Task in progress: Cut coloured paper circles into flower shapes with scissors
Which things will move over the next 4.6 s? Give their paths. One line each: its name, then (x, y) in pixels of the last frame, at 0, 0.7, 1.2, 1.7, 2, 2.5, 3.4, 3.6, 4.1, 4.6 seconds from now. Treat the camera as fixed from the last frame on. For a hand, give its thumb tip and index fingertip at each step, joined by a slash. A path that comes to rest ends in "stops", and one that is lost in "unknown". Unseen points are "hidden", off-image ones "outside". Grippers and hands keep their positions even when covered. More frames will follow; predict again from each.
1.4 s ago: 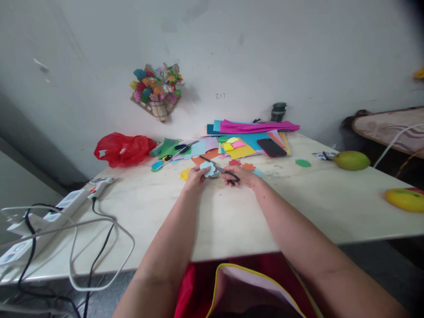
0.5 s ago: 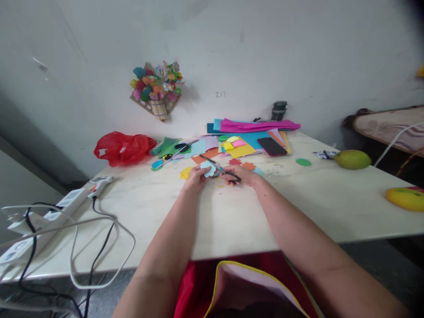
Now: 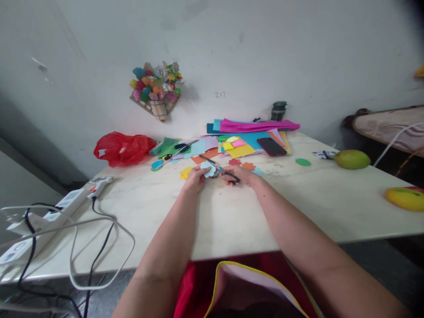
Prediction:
black-handled scissors: (226, 172) (225, 172) (225, 172) (225, 172) (225, 172) (225, 169) (227, 162) (225, 163) (225, 163) (229, 159)
pale blue paper flower: (209, 169) (209, 169) (211, 169) (212, 169) (213, 169) (212, 169) (217, 172) (216, 172) (216, 170) (214, 164)
right hand: (219, 179)/(222, 178) (219, 176)/(221, 177) (220, 176)/(221, 177) (219, 177)/(221, 176) (219, 176)/(221, 176) (219, 175)/(222, 174) (222, 170)/(224, 163) (220, 172)/(222, 165) (219, 172)/(222, 165) (224, 162)/(226, 163)

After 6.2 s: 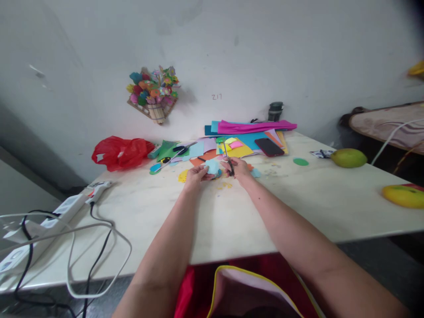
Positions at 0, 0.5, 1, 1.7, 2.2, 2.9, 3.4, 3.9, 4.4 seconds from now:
black-handled scissors: (229, 161) (232, 161) (229, 163) (222, 171) (231, 167) (232, 168) (232, 170) (233, 172) (235, 173)
pale blue paper flower: (211, 166) (183, 164) hidden hidden hidden hidden (187, 171) (181, 173) (181, 173)
left hand: (210, 167)/(208, 169) (177, 163)/(177, 166) (190, 170)/(181, 164) (194, 172)/(193, 171) (192, 166)/(193, 171) (193, 168)/(194, 173) (189, 169)/(187, 166) (173, 172)/(171, 170) (154, 173)/(150, 176)
right hand: (220, 163)/(224, 160) (225, 165)/(228, 162) (226, 168)/(229, 164) (219, 177)/(224, 170) (231, 170)/(233, 169) (235, 171)/(237, 170) (234, 174)/(235, 173) (223, 172)/(221, 168) (191, 201)/(193, 196)

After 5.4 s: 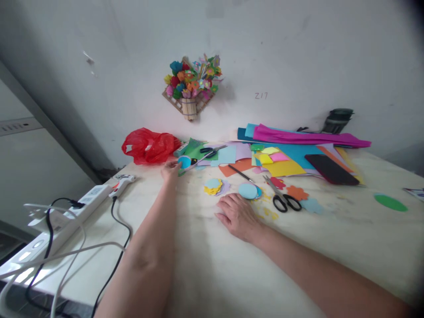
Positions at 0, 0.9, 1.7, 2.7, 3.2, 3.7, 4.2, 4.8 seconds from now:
bright blue paper circle: (184, 163) (247, 185) (253, 190) (244, 184) (248, 181) (247, 183) (242, 181) (211, 166)
lilac paper circle: hidden hidden (276, 186) (282, 182) (309, 177) (308, 176) (316, 183) (328, 194)
left hand: (183, 161)/(180, 163) (249, 184)/(241, 182) (252, 188)/(245, 185) (247, 182)/(239, 183) (251, 184)/(244, 181) (251, 185)/(245, 183) (245, 183)/(240, 181) (213, 165)/(212, 168)
right hand: (218, 214)/(219, 210) (253, 184)/(255, 189) (268, 179)/(268, 186) (278, 175)/(279, 179) (307, 173)/(304, 175) (309, 174)/(302, 174) (316, 179)/(322, 176) (284, 199)/(283, 193)

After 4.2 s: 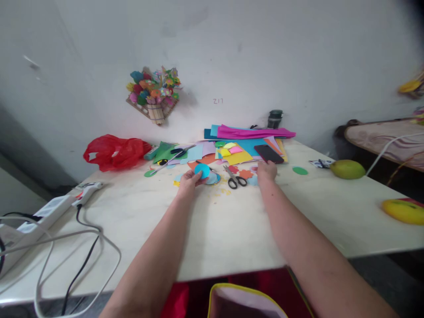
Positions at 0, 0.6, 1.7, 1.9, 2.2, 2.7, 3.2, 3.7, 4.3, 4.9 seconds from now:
black-handled scissors: (235, 178) (230, 179) (233, 168) (229, 166) (224, 169) (221, 171) (218, 173) (216, 181) stops
bright blue paper circle: (202, 171) (174, 162) (196, 168) (200, 170) (205, 172) (211, 176) (203, 169) stops
left hand: (203, 172)/(201, 172) (176, 161)/(176, 164) (199, 169)/(197, 168) (203, 171)/(203, 170) (207, 173)/(208, 172) (214, 179)/(214, 178) (207, 171)/(206, 171) (205, 173)/(205, 172) stops
right hand: (258, 163)/(263, 161) (236, 181)/(237, 177) (235, 170)/(236, 163) (226, 167)/(228, 164) (218, 170)/(220, 168) (216, 174)/(218, 167) (214, 174)/(217, 176) (215, 180)/(217, 185) (216, 181)/(217, 185) (218, 179)/(220, 184)

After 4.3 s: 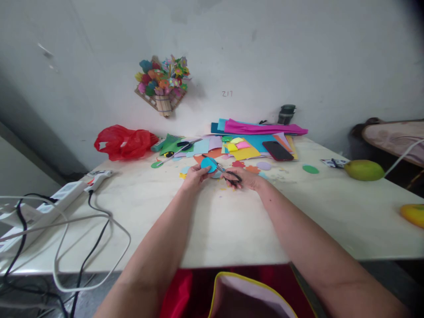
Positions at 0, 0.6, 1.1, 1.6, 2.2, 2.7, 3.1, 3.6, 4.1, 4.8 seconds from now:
black-handled scissors: (227, 173) (227, 172) (244, 167) hidden hidden (245, 172) stops
bright blue paper circle: (209, 165) (207, 164) (203, 161) (205, 162) (207, 163) (204, 162) (209, 165) (213, 181) (211, 182) (209, 183)
black pen: (214, 159) (214, 159) (214, 159) (214, 159) (209, 150) (218, 158) (221, 159) (224, 155) (219, 166) (214, 169)
left hand: (211, 168)/(211, 166) (210, 166)/(210, 164) (205, 161)/(207, 164) (207, 163)/(206, 165) (207, 165)/(204, 169) (203, 163)/(202, 167) (208, 166)/(206, 170) (211, 180)/(205, 183) (207, 182)/(206, 176) (205, 184)/(208, 179)
right hand: (222, 174)/(223, 179) (224, 173)/(226, 178) (242, 170)/(247, 170) (223, 163)/(224, 165) (217, 162)/(218, 160) (217, 174)/(217, 173) (216, 171)/(215, 169) (220, 166)/(222, 169) (210, 177)/(214, 177) (210, 180)/(212, 179)

